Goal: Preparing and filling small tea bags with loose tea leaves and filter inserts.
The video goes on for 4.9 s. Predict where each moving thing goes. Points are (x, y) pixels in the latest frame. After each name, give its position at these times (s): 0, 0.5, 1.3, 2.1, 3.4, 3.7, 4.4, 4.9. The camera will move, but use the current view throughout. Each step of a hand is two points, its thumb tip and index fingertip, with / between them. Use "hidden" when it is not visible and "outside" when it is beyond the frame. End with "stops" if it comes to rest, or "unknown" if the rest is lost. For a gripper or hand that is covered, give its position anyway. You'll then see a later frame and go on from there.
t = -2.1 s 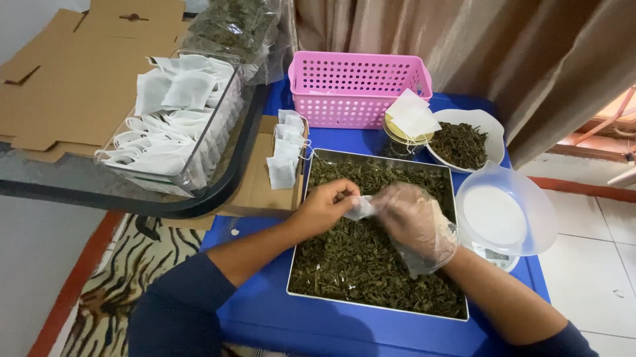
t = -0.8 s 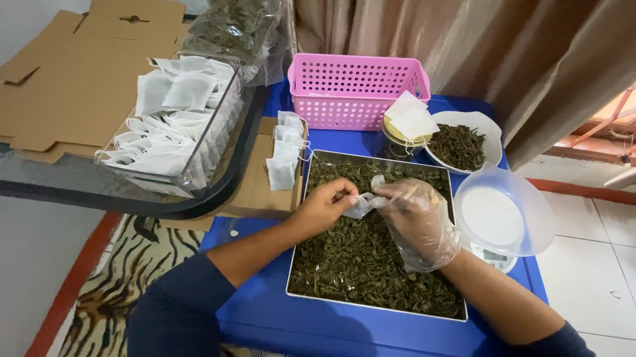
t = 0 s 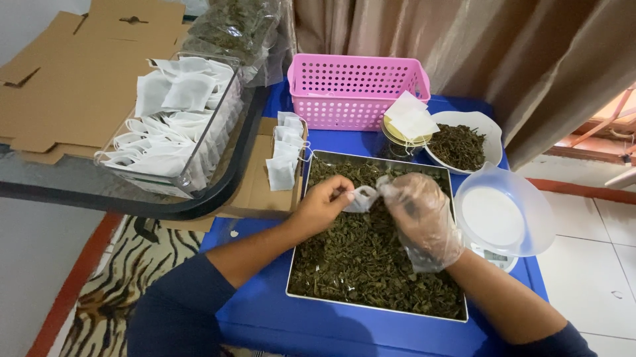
white drawstring tea bag: (361, 200) (355, 200) (361, 209) (361, 209) (331, 173) (292, 170) (294, 177) (293, 180)
left hand: (351, 195)/(354, 196) (344, 192)/(347, 195) (351, 203)/(356, 205) (353, 203)/(357, 207) (319, 179)/(325, 175) (278, 167)/(281, 163) (274, 167)/(279, 162) (270, 172)/(282, 141)
right hand: (380, 201)/(384, 200) (363, 220)/(372, 214) (360, 210)/(366, 210) (371, 206)/(375, 203) (376, 203)/(381, 195) (374, 200)/(383, 203) (375, 210)/(377, 205) (372, 214)/(377, 213)

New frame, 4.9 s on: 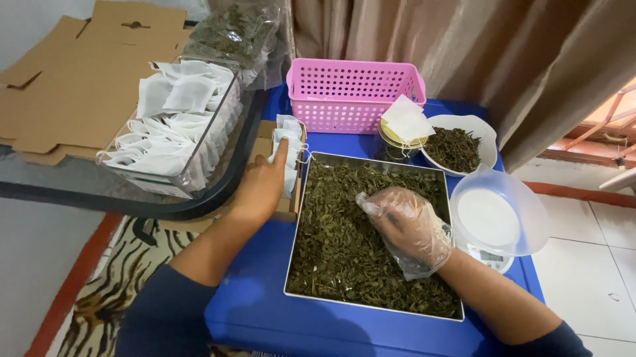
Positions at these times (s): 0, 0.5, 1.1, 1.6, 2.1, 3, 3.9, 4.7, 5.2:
white drawstring tea bag: (402, 114) (402, 114) (402, 114) (402, 114) (394, 113) (356, 207) (350, 213) (359, 208) (358, 215)
left hand: (267, 173)/(279, 142) (272, 150)/(273, 141) (269, 157)/(272, 133) (364, 239)/(369, 211) (357, 236)/(363, 222) (352, 206)/(341, 212) (351, 204)/(346, 208) (363, 221)/(356, 204) (357, 207)/(357, 209)
right hand: (368, 214)/(374, 213) (367, 211)/(374, 215) (365, 210)/(374, 219) (422, 142)/(428, 153) (384, 117)/(393, 117) (367, 208)/(371, 199) (359, 209)/(361, 205) (368, 204)/(370, 202) (365, 206)/(365, 204)

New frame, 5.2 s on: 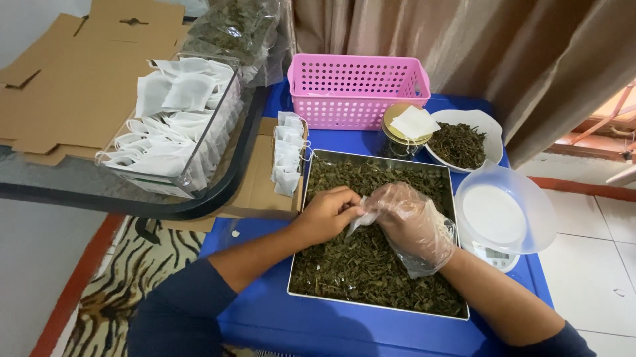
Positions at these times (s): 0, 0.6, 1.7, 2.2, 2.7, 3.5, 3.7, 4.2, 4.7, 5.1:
white drawstring tea bag: (362, 215) (359, 214) (361, 210) (356, 202) (355, 202) (355, 201) (355, 201) (354, 198) (354, 198) (355, 204)
left hand: (361, 206)/(361, 209) (357, 197)/(356, 205) (355, 204)/(356, 203) (350, 194)/(352, 193) (348, 193)/(351, 194) (350, 196)/(351, 197) (349, 195)/(351, 195) (346, 193)/(348, 194) (345, 191)/(349, 192) (349, 197)/(353, 197)
right hand: (369, 206)/(369, 204) (361, 220)/(367, 219) (365, 216)/(371, 214) (388, 195)/(393, 198) (380, 180)/(385, 188) (419, 157)/(458, 169) (393, 234)/(408, 232) (368, 219)/(379, 220) (360, 204)/(372, 203) (374, 193)/(382, 185)

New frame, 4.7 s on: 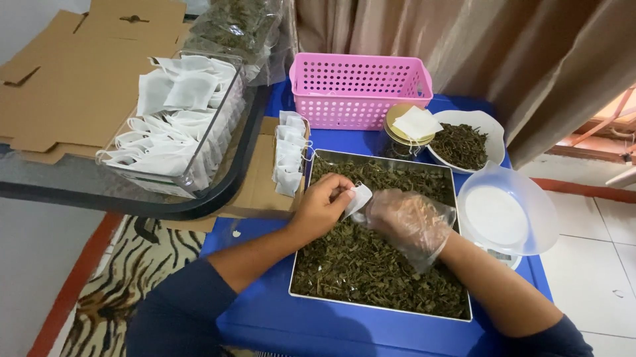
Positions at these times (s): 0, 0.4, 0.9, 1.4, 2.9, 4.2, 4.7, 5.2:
right hand: (364, 205)/(375, 203) (378, 194)/(386, 185) (371, 192)/(374, 188) (364, 206)/(373, 197) (367, 207)/(377, 206) (370, 203)/(377, 198) (371, 204)/(373, 202) (366, 209)/(379, 209)

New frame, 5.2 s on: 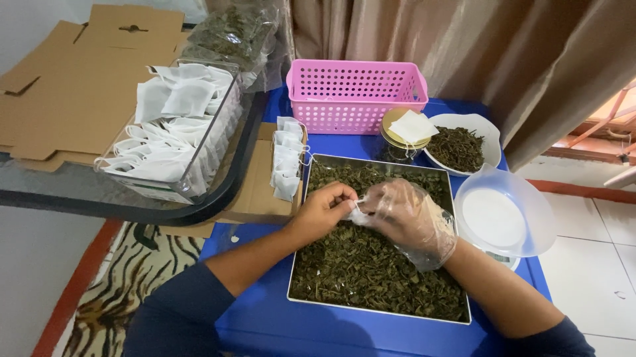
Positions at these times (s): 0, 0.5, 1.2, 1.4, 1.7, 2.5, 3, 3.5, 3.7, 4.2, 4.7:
white drawstring tea bag: (358, 213) (353, 201) (349, 199) (354, 205) (355, 210) (357, 212) (353, 211) (357, 209) (357, 214) (357, 216) (356, 210)
left hand: (352, 202)/(355, 201) (347, 197)/(351, 196) (342, 190)/(345, 191) (350, 199)/(352, 198) (351, 201)/(354, 202) (352, 204)/(357, 205) (351, 203)/(355, 202) stops
right hand: (362, 213)/(375, 213) (377, 210)/(383, 215) (370, 203)/(382, 200) (367, 205)/(379, 197) (369, 201)/(381, 196) (370, 201)/(371, 209) (370, 207)/(370, 211) (366, 218)/(367, 207) (367, 213)/(374, 214) (370, 204)/(379, 206) (360, 222)/(368, 211)

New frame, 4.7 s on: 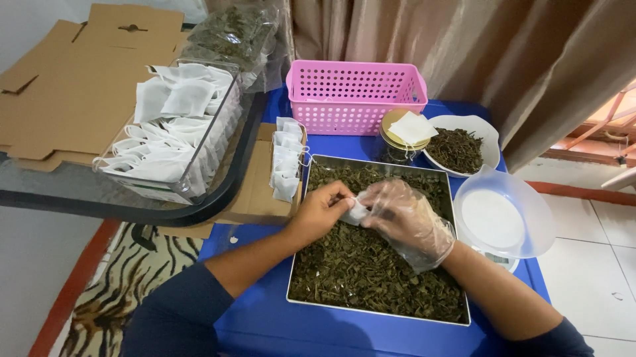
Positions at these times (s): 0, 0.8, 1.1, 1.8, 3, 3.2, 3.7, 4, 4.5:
right hand: (360, 223)/(368, 213) (368, 205)/(378, 202) (383, 196)/(387, 199) (373, 205)/(375, 206) (377, 187)/(384, 191) (369, 200)/(372, 197) (366, 199)/(375, 206) (373, 192)/(385, 193) (374, 204)/(373, 205)

